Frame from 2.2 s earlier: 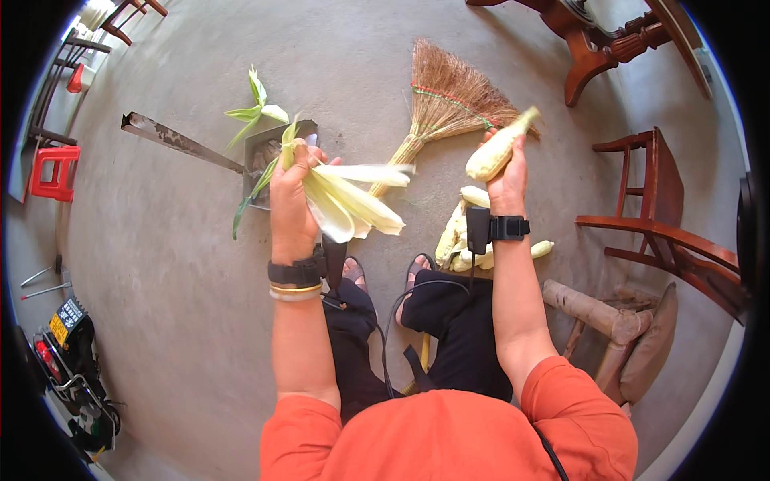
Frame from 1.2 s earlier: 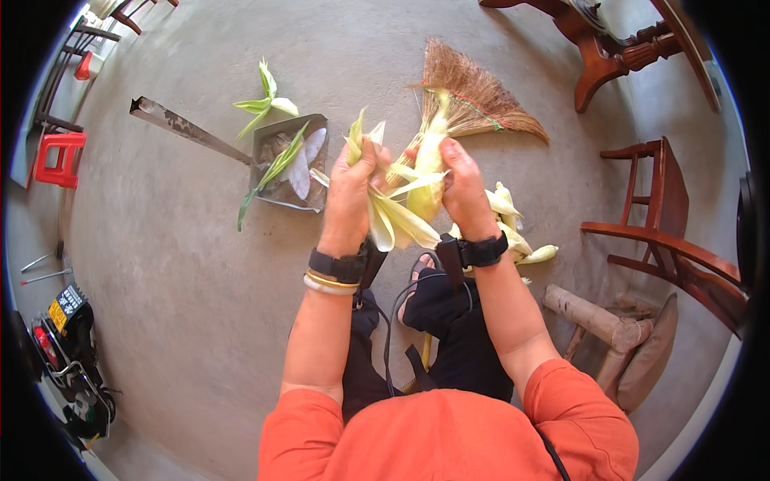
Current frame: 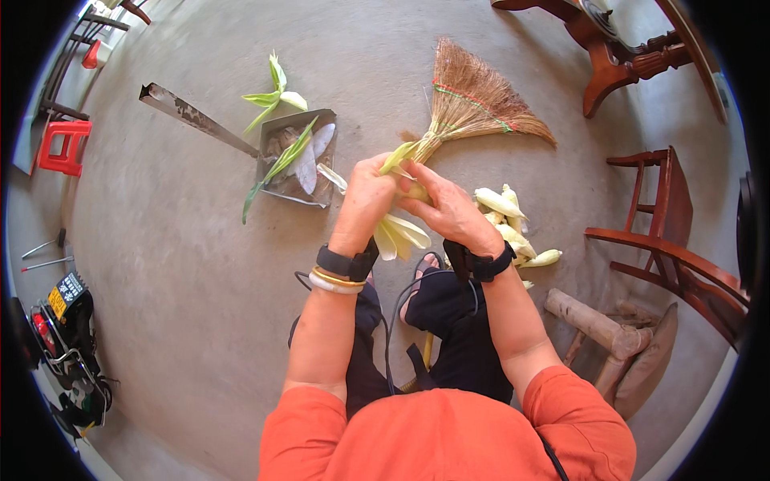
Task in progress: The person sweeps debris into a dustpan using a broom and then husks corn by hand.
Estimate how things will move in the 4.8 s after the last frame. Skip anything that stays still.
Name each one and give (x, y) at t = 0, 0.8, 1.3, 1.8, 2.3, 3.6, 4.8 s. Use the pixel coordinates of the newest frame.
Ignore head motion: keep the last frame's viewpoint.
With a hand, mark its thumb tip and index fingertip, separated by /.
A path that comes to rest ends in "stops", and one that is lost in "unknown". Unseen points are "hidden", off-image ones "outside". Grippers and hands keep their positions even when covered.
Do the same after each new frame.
short plump ear of corn: (415, 188) (433, 185) (467, 193) (449, 195) (455, 194) (514, 210) (474, 227)
bunch of pale green corn husks: (392, 216) (383, 201) (379, 181) (338, 196) (419, 202) (364, 197) (370, 211)
left hand: (402, 166)/(414, 169) (366, 134)/(376, 140) (359, 127)/(374, 132) (309, 134)/(316, 135) (430, 156)/(436, 159) (332, 124)/(334, 144) (362, 143)/(363, 164)
right hand: (405, 199)/(402, 163) (430, 153)/(417, 152) (477, 135)/(461, 151) (468, 136)/(447, 153) (475, 134)/(452, 153) (532, 190)/(521, 189) (478, 212)/(475, 212)

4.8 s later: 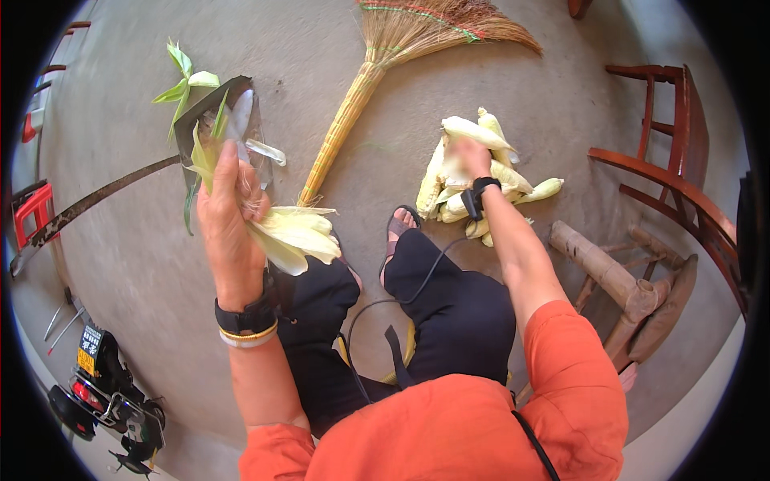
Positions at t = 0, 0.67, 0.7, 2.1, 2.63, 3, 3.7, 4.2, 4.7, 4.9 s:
short plump ear of corn: (455, 164) (426, 131) (426, 131) (421, 126) (319, 105) (427, 83) (305, 125) stops
bunch of pale green corn husks: (271, 226) (294, 225) (304, 228) (333, 186) (322, 173) (217, 156) (208, 164) stops
left hand: (225, 144)/(236, 172) (261, 134)/(267, 162) (276, 135)/(279, 161) (352, 151)/(344, 139) (355, 166)/(350, 161) (206, 120)/(218, 124) (299, 156)/(322, 132) (272, 147)/(288, 121) (262, 141)/(280, 133) (258, 143)/(275, 128)
right hand: (458, 143)/(455, 144) (475, 131)/(466, 131) (462, 137)/(453, 138) (427, 126)/(425, 128) (342, 113)/(348, 104) (452, 76)/(428, 76) (344, 113)/(309, 123) (339, 124)/(323, 106) (341, 121)/(310, 117) (343, 113)/(314, 118)

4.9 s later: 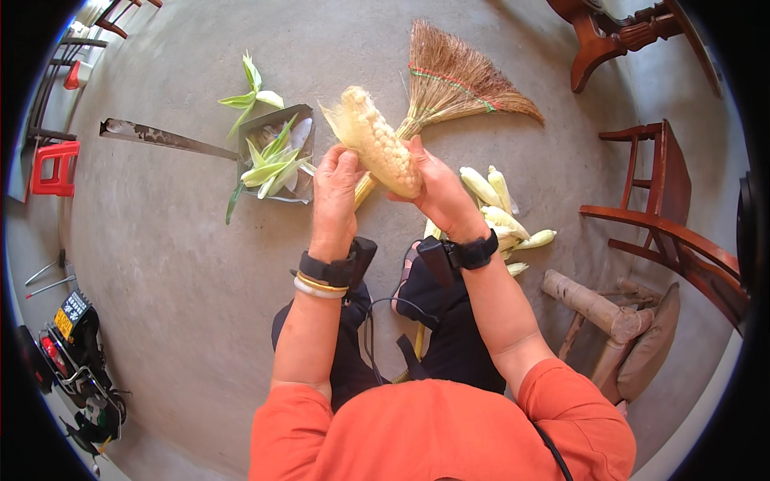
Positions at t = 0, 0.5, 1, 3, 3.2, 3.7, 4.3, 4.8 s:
short plump ear of corn: (379, 144) (380, 142) (418, 137) (386, 142) (387, 147) (378, 152) (395, 143) (399, 151)
thin strip of inner husk with silk: (340, 125) (352, 126) (352, 152) (355, 198) (357, 223) (362, 225) (353, 206) (359, 229)
left hand: (351, 145)/(361, 140) (366, 137)/(375, 133) (353, 149)/(364, 143) (363, 132)/(364, 152) (371, 139)/(368, 166) (371, 140)/(360, 155) (348, 136)/(350, 126) (395, 158)/(388, 173)
right hand: (415, 138)/(387, 140) (384, 163)/(388, 149) (436, 130)/(410, 127) (397, 162)/(415, 135) (392, 172)/(411, 132) (396, 177)/(390, 136) (427, 133)/(410, 142) (434, 130)/(414, 152)

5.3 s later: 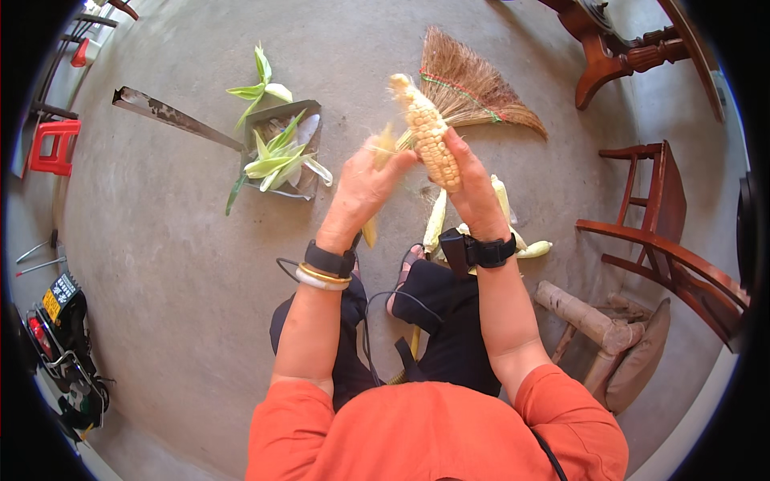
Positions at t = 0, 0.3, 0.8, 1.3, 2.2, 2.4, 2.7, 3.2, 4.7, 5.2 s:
short plump ear of corn: (427, 132) (410, 139) (419, 138) (415, 150) (466, 169) (495, 220) (486, 204) (446, 138) stops
long slender ear of corn: (434, 222) (434, 222) (434, 222) (434, 222) (434, 222) (434, 222) (434, 222) (431, 211) (389, 174) (387, 162)
thin strip of inner husk with silk: (371, 216) (375, 242) (370, 212) (368, 237) (291, 129) (257, 125) (264, 133) (264, 133) hidden hidden
left hand: (411, 148)/(399, 145) (434, 186)/(417, 185) (377, 137)/(389, 150) (415, 164)/(407, 174) (302, 119)/(300, 129) (271, 122)/(255, 121) (255, 143)/(224, 131) (293, 142)/(291, 125) (375, 138)/(385, 142) (356, 122)/(369, 119)
right hand: (452, 126)/(427, 131) (439, 139)/(415, 144) (448, 128)/(419, 134) (445, 133)/(422, 149) (467, 160)/(470, 170) (490, 206)/(492, 211) (483, 206)/(489, 200) (426, 226)/(434, 220) (398, 187)/(387, 173) (403, 185)/(400, 162)

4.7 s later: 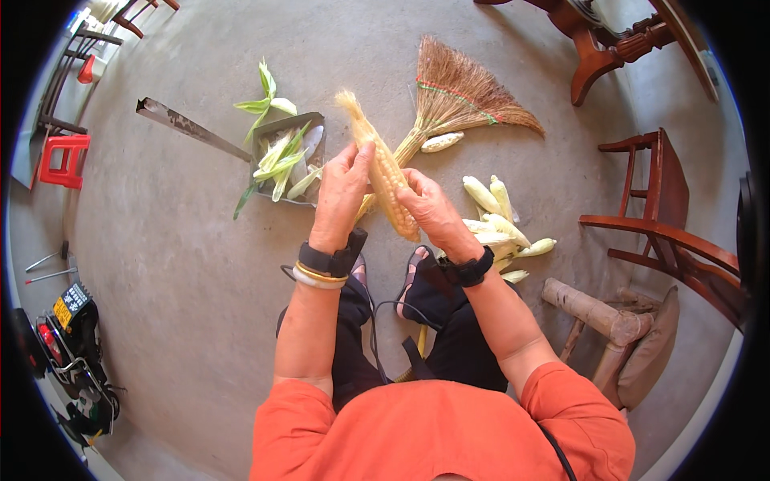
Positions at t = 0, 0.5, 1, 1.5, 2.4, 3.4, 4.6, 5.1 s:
long slender ear of corn: (384, 172) (380, 161) (374, 161) (393, 167) (403, 159) (452, 148) (404, 161) (433, 146)
clump of yellowish inner husk and corn silk: hidden hidden hidden (348, 129) (371, 155) (411, 191) (407, 216) (410, 207)
left hand: (370, 141)/(381, 145) (352, 127)/(365, 125) (341, 126)/(357, 123) (345, 136)/(358, 122) (368, 149)/(383, 145) (395, 163)/(402, 177) (403, 145)/(392, 137) (413, 165)/(402, 172)
right hand: (395, 185)/(385, 174) (399, 183)/(396, 163) (401, 180)/(393, 162) (398, 164)/(395, 148) (405, 154)/(397, 147) (470, 135)/(449, 142) (421, 147)/(407, 139) (447, 134)/(446, 130)

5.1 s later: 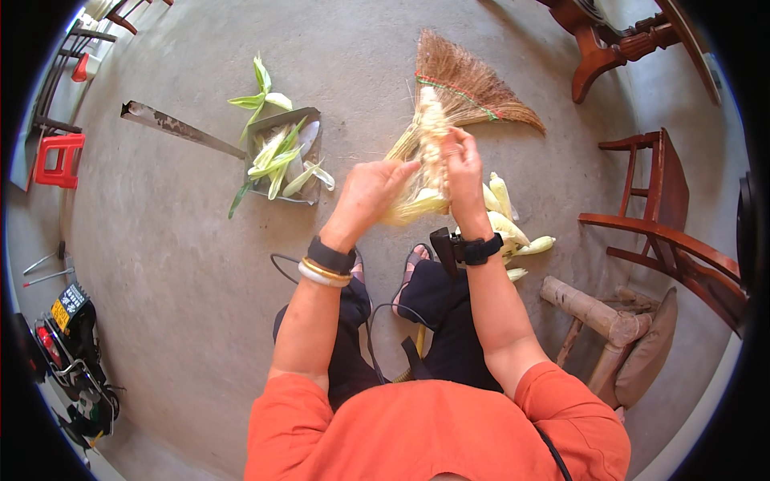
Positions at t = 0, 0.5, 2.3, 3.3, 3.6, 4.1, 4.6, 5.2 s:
long slender ear of corn: (433, 144) (439, 145) (451, 144) (451, 126) (434, 123) (435, 152) (407, 159) (442, 137)
clump of yellowish inner husk and corn silk: (409, 208) (414, 238) (410, 221) (412, 182) (399, 185) (396, 199) (378, 197) (346, 171)
left hand: (412, 165)/(400, 172) (456, 204)/(453, 196) (436, 185)/(436, 175) (428, 181)/(416, 170) (420, 193)/(411, 200) (416, 162)/(415, 181) (407, 159)/(405, 161) (343, 119)/(344, 145)
right hand: (448, 133)/(446, 128) (465, 136)/(444, 119) (442, 138)/(430, 138) (443, 135)/(445, 124) (416, 151)/(431, 135) (430, 150)/(423, 150) (432, 140)/(404, 153) (466, 126)/(432, 134)

